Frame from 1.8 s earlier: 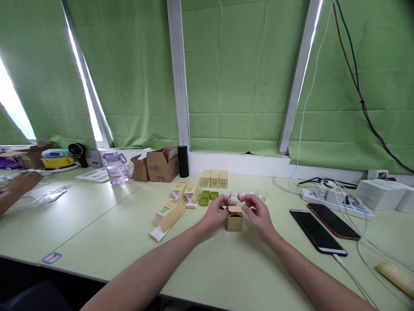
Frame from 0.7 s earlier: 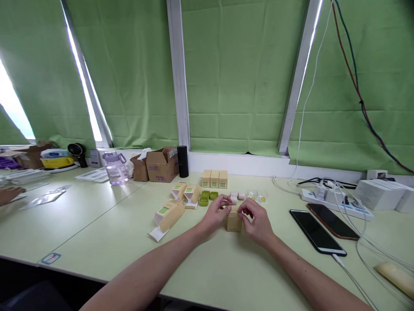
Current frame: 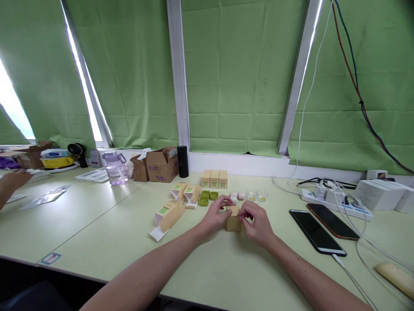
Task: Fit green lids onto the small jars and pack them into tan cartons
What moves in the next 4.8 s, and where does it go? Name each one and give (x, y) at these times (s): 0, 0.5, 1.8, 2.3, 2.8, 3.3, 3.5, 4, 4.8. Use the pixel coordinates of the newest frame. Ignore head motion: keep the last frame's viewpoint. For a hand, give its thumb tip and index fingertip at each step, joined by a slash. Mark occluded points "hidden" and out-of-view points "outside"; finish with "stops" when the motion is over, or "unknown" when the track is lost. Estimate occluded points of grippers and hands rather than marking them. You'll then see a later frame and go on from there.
tan carton with green label: (234, 219) (234, 219) (234, 213) (234, 214) (235, 213) (238, 213) (238, 213) (237, 175) (234, 180)
left hand: (232, 212)/(233, 204) (232, 214)/(233, 205) (223, 201)/(227, 200) (220, 201)/(223, 200) (222, 202)/(225, 199) (238, 221)/(245, 201) (235, 216)/(245, 200) (236, 178)/(244, 165) (243, 191)/(242, 182)
right hand: (243, 218)/(242, 221) (243, 219)/(243, 222) (246, 212)/(242, 207) (247, 215)/(246, 214) stops

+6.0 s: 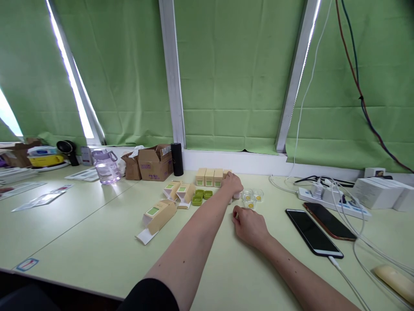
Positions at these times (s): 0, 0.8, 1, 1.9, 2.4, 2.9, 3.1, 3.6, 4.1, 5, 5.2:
green square lid: (197, 201) (197, 201) (197, 201) (197, 201) (198, 203) (217, 209) (222, 210) (226, 205) (225, 207) (225, 204) (224, 203)
left hand: (240, 189)/(235, 177) (241, 187)/(234, 173) (242, 174)/(237, 168) (192, 203)/(192, 203) (189, 206)/(192, 209) (206, 217)/(210, 220) (213, 217)/(215, 223) (217, 212)/(219, 200) (217, 214)/(221, 202) (218, 210)/(219, 200) (218, 208)/(218, 199)
right hand: (238, 219)/(236, 218) (238, 219)/(236, 218) (238, 219)/(236, 219) (236, 220)/(235, 221) (237, 221)/(235, 220) (230, 217)/(229, 206) (226, 217)/(225, 202) (230, 212)/(230, 196) (229, 214)/(228, 197) (230, 213)/(227, 200) (230, 214)/(227, 200)

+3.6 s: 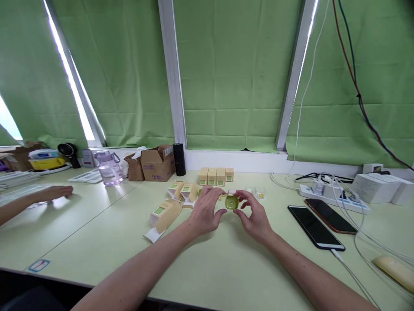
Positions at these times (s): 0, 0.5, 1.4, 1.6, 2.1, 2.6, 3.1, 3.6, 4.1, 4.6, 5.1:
green square lid: (232, 202) (231, 204) (230, 201) (230, 200) (228, 204) (228, 203) (229, 203) (230, 206) (225, 203) (216, 191) (217, 192)
left hand: (224, 209)/(226, 197) (225, 211)/(228, 199) (225, 207)/(226, 197) (225, 205)/(225, 196) (224, 200)/(223, 202) (221, 196)/(222, 206) (219, 198)/(223, 204) (223, 210)/(232, 195) (225, 210)/(229, 197) (218, 199)/(215, 185) (219, 201)/(216, 186)
right hand: (237, 208)/(236, 193) (236, 210)/(235, 194) (237, 209)/(235, 197) (237, 210)/(234, 197) (236, 209)/(231, 198) (234, 211)/(231, 197) (235, 210)/(231, 196) (234, 208)/(230, 198) (236, 204)/(233, 196) (228, 216)/(221, 208) (222, 209)/(217, 205)

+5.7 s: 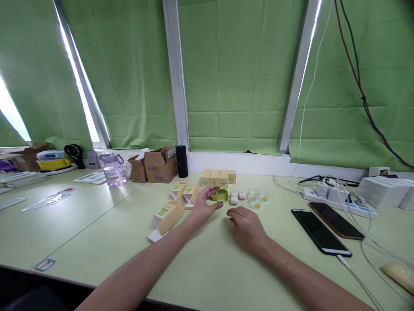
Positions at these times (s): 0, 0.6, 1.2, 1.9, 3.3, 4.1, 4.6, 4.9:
green square lid: (222, 195) (223, 197) (225, 201) (227, 202) (231, 210) stops
left hand: (223, 204)/(220, 189) (224, 205)/(221, 191) (225, 209)/(225, 196) (227, 210)/(227, 197) (232, 219)/(234, 202) stops
right hand: (235, 217)/(227, 217) (240, 208)/(231, 206) (243, 199)/(239, 203) (238, 204)/(237, 200) (239, 210)/(234, 211) (239, 211)/(234, 214) (238, 211)/(234, 215) (238, 212)/(232, 209)

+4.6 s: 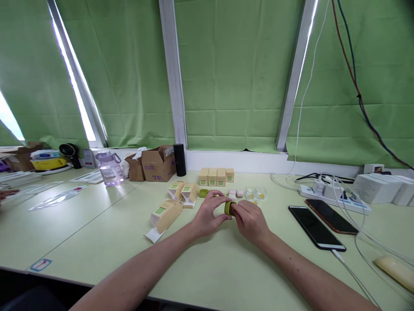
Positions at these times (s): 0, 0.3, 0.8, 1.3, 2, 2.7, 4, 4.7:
left hand: (232, 217)/(233, 201) (231, 215)/(232, 199) (230, 212)/(231, 196) (223, 200)/(225, 199) (227, 202)/(226, 206) stops
right hand: (235, 208)/(231, 212) (235, 209)/(230, 206) (236, 212)/(229, 196) (238, 208)/(233, 192) (237, 211)/(230, 196) stops

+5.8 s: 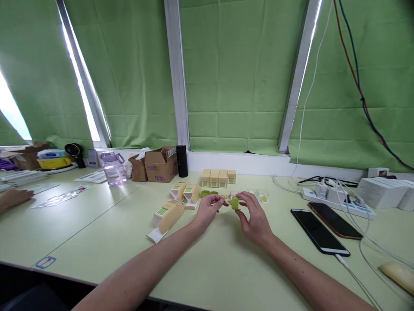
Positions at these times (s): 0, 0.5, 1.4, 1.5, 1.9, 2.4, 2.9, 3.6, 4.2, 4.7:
left hand: (226, 199)/(225, 203) (228, 210)/(230, 195) (229, 209)/(232, 197) (230, 209)/(232, 198) (230, 209)/(232, 198) (230, 209)/(232, 197) (230, 208)/(232, 196) (231, 207)/(231, 195) (228, 197)/(229, 206) (225, 204)/(228, 193)
right hand: (239, 209)/(235, 196) (238, 210)/(235, 196) (238, 210)/(229, 202) (238, 210)/(229, 203) (238, 209)/(230, 205) (238, 210)/(230, 204) (238, 211)/(231, 203) (240, 211)/(233, 198) (240, 209)/(233, 196) (237, 208)/(235, 195)

